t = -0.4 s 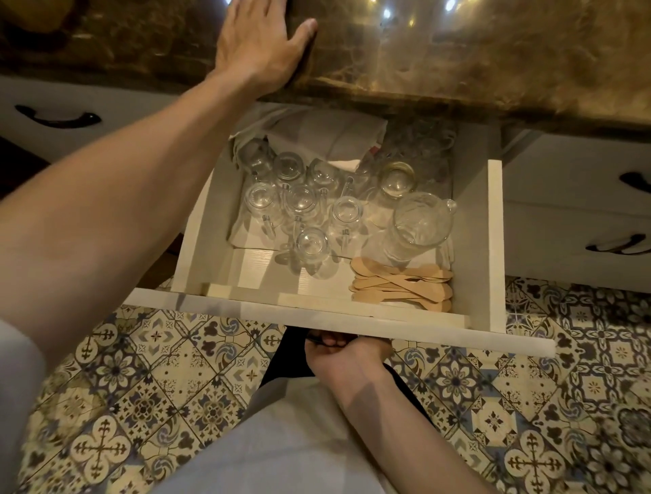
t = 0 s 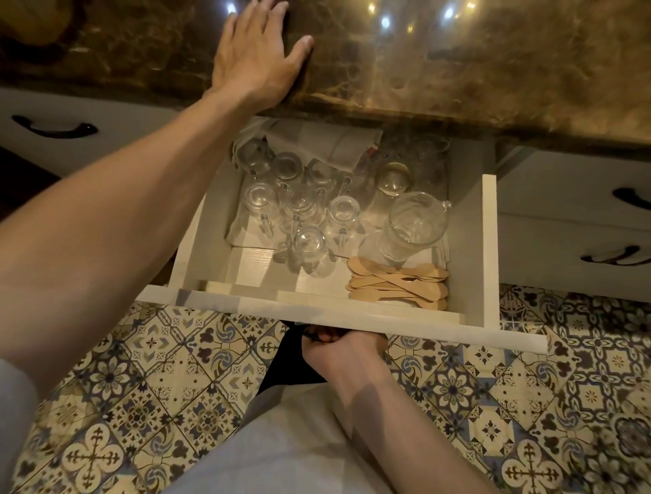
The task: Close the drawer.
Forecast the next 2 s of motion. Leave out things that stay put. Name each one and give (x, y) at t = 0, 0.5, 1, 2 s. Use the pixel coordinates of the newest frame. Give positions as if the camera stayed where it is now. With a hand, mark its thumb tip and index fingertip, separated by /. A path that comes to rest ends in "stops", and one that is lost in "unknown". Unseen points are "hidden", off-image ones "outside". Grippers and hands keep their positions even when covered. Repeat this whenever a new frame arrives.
white drawer with black handle: (342, 316) (356, 268) (362, 216) (357, 159)
right hand: (349, 321)/(345, 315) (365, 276)/(344, 270) (372, 232)/(354, 224) (374, 170)/(360, 171)

